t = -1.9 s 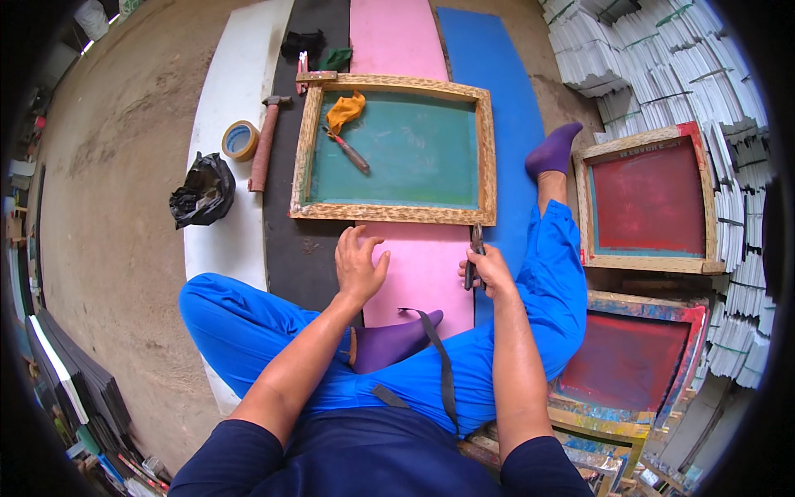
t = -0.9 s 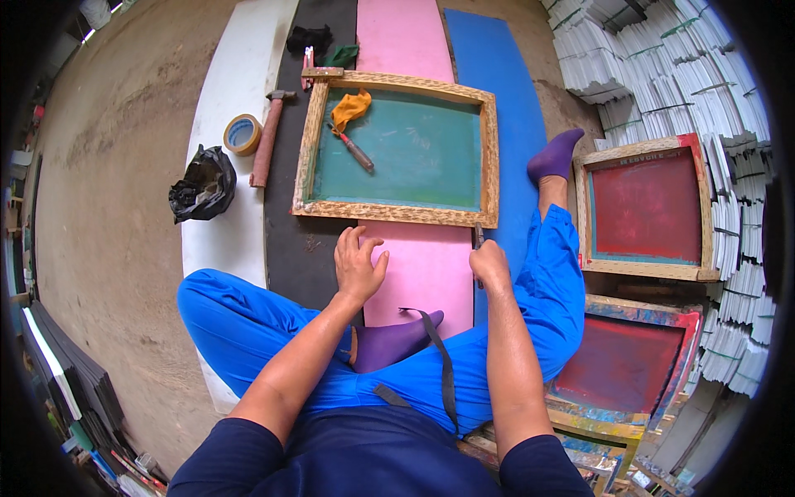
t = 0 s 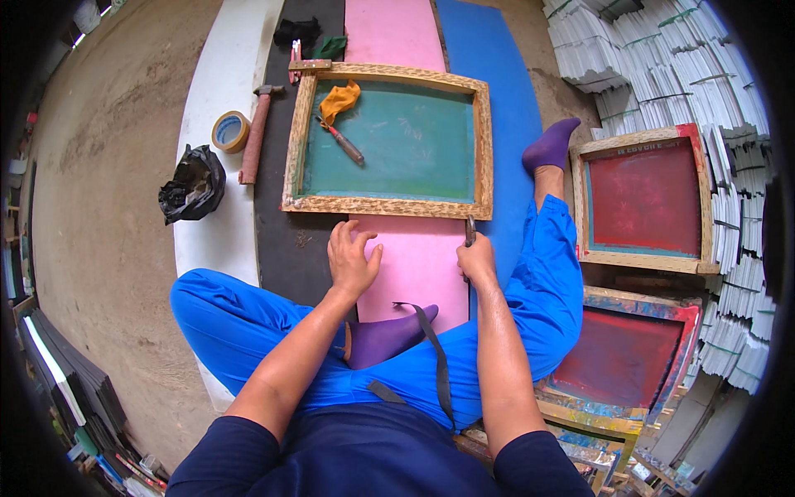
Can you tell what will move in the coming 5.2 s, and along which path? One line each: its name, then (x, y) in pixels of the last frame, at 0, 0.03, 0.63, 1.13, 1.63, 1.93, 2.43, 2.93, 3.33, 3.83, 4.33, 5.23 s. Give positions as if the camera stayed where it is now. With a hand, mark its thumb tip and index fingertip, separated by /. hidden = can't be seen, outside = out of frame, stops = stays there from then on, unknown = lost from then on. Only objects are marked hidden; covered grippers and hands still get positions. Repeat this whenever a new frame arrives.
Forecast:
black-handled pliers: (471, 235) (471, 235) (421, 249) (346, 259) (419, 242) (472, 233) (469, 229) (469, 230) (467, 237) (474, 235) (477, 223) (479, 220)
left hand: (379, 247)/(372, 236) (378, 246)/(371, 235) (378, 239)/(373, 230) (312, 230)/(313, 236) (329, 232)/(323, 237) (356, 233)/(349, 235) (358, 238)/(351, 241) (368, 232)/(362, 235) (370, 231)/(364, 235) (360, 237)/(353, 240) stops
right hand: (463, 247)/(465, 247) (462, 247)/(464, 246) (408, 262)/(410, 257) (340, 264)/(333, 253) (409, 246)/(407, 244) (463, 238)/(467, 241) (468, 240)/(467, 240) (466, 244)/(465, 242) (454, 246)/(458, 242) (465, 237)/(467, 239) (486, 240)/(481, 229) (491, 235)/(490, 227)

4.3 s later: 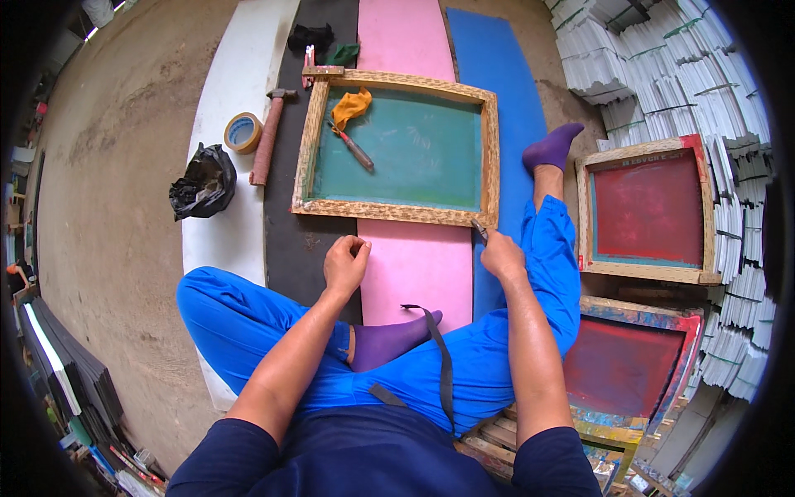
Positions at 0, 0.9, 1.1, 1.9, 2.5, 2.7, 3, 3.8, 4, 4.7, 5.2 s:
black-handled pliers: (483, 232) (485, 229) (484, 231) (443, 245) (344, 265) (344, 248) (329, 223) (317, 184) (322, 185) (318, 183) (327, 185)
black cloth: (309, 37) (309, 37) (309, 37) (309, 37) (309, 37) (309, 37) (309, 37) (307, 39) (315, 34) (345, 125) (392, 121)
orange rag: (352, 107) (352, 107) (352, 107) (352, 107) (352, 107) (352, 107) (352, 107) (352, 107) (352, 107) (358, 106) (383, 141)
left hand: (368, 243)/(362, 246) (364, 239)/(358, 242) (364, 238)/(359, 242) (383, 240)/(380, 239) (314, 230)/(315, 237) (322, 226)/(324, 236) (324, 204)/(324, 207) (310, 176)/(308, 182) (312, 177)/(310, 181) stops
right hand: (492, 249)/(487, 238) (497, 244)/(496, 237) (499, 247)/(494, 240) (442, 262)/(441, 254) (341, 275)/(339, 267) (339, 261)/(337, 253) (328, 221)/(334, 212) (312, 54)/(320, 39) (326, 39)/(328, 35) (354, 125)/(361, 116) (403, 113)/(403, 106)

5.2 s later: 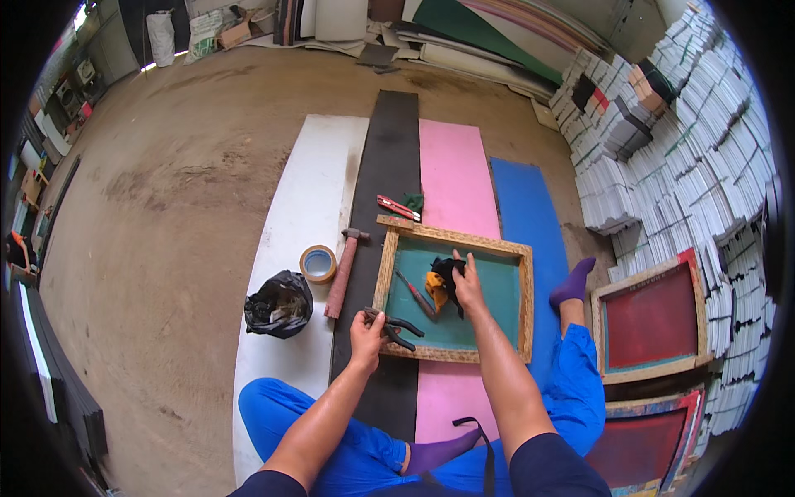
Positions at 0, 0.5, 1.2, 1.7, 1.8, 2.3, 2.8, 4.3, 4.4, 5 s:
black-handled pliers: (391, 326) (418, 336) (445, 365) (438, 362) (430, 358) (410, 348) (429, 352) (463, 369) (480, 372) (504, 375)
black cloth: (448, 275) (432, 341) (455, 373) (456, 377) (452, 377) (447, 375) (444, 378) (450, 292) stops
left hand: (382, 314)/(378, 316) (430, 334)/(423, 336) (449, 362)/(446, 363) (439, 356)/(440, 360) (434, 352)/(436, 356) (415, 340)/(417, 347) (431, 346)/(434, 353) (463, 362)/(457, 358) (471, 365)/(460, 358) (420, 354)/(420, 337)
right hand: (456, 266)/(455, 258) (440, 326)/(437, 335) (467, 365)/(451, 364) (457, 381)/(455, 375) (458, 385)/(459, 373) (465, 395)/(477, 378) (456, 368)/(453, 382) (457, 388)/(468, 363) (476, 388)/(479, 373) (498, 375)/(496, 376)

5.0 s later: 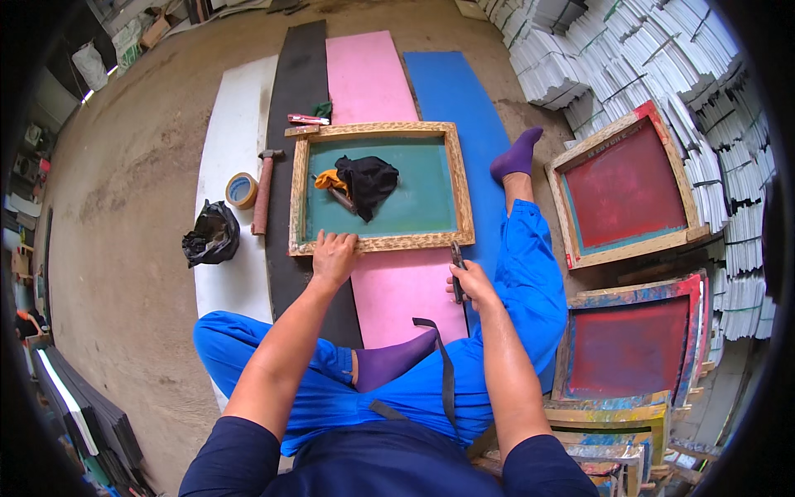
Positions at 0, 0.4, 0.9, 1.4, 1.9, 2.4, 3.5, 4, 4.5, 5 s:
black-handled pliers: (458, 266) (460, 264) (456, 261) (455, 263) (449, 270) (412, 281) (454, 268) (450, 261) (448, 262) (427, 272)
left hand: (359, 254)/(353, 237) (358, 253)/(353, 237) (359, 253)/(353, 236) (358, 254)/(351, 236) (357, 253)/(351, 235) (378, 268)/(374, 252) (338, 270)/(328, 274) (366, 262)/(358, 260) (369, 261)/(361, 254) (368, 260)/(360, 251)
right hand: (450, 266)/(451, 269) (452, 270)/(457, 273) (451, 269)/(457, 269) (449, 270)/(450, 273) (441, 267)/(442, 273) (402, 284)/(406, 290) (443, 269)/(449, 272) (443, 267)/(450, 269) (443, 269)/(446, 273) (416, 277)/(419, 281)

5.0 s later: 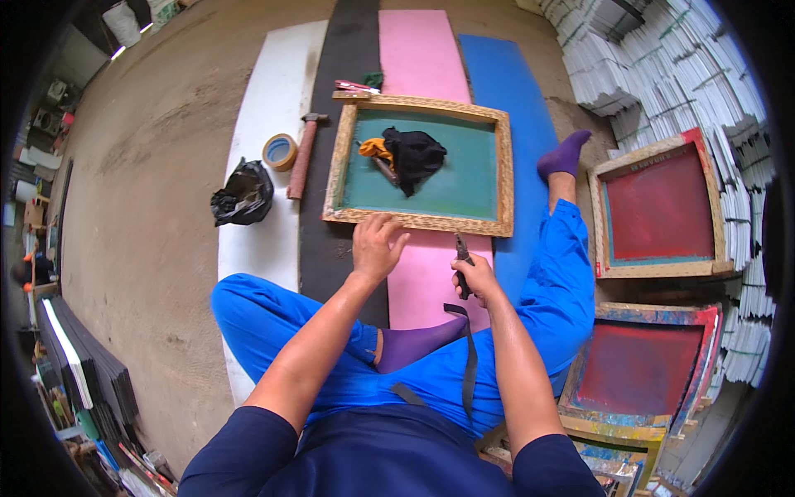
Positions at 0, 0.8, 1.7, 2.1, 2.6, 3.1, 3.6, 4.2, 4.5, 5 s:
black-handled pliers: (463, 258) (373, 273) (493, 250) (489, 245) (489, 245) (486, 253) (417, 264) (411, 266) (478, 254) (483, 253)
left hand: (406, 238)/(399, 227) (338, 244)/(335, 250) (412, 254)/(407, 233) (410, 255)/(406, 238) (411, 255)/(407, 240) (410, 253)/(406, 238) (403, 242)/(399, 239) (347, 252)/(340, 251) (398, 250)/(391, 234) (409, 254)/(404, 236)
right hand: (451, 262)/(453, 266) (363, 275)/(365, 275) (484, 252)/(487, 259) (481, 250)/(484, 256) (483, 252)/(483, 259) (476, 250)/(477, 258) (404, 270)/(407, 275) (400, 266)/(402, 271) (465, 255)/(469, 259) (473, 255)/(477, 263)

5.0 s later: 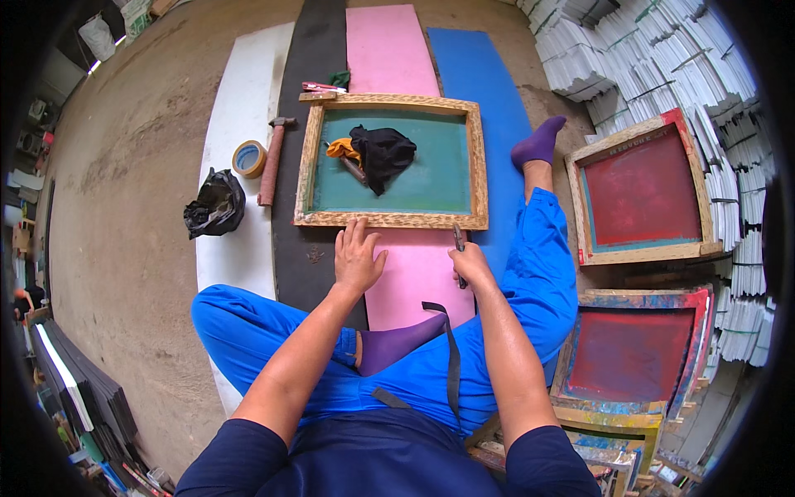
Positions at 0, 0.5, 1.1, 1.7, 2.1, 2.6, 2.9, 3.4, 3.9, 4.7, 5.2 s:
black-handled pliers: (461, 247) (458, 245) (429, 261) (365, 274) (442, 250) (463, 245) (463, 242) (462, 243) (454, 251) (367, 269) (461, 246)
left hand: (384, 253)/(378, 235) (383, 253)/(377, 237) (382, 248)/(378, 236) (330, 250)/(326, 255) (352, 251)/(341, 245) (376, 251)/(368, 237) (378, 252)/(370, 239) (376, 253)/(369, 241) (375, 249)/(367, 237) (322, 249)/(317, 256) (371, 252)/(364, 239)
right hand: (450, 250)/(455, 258) (452, 252)/(453, 259) (418, 265)/(421, 272) (356, 278)/(359, 280) (432, 255)/(436, 257) (459, 252)/(459, 257) (462, 252)/(465, 254) (455, 252)/(458, 256) (445, 251)/(444, 258) (360, 276)/(358, 272) (450, 251)/(454, 253)

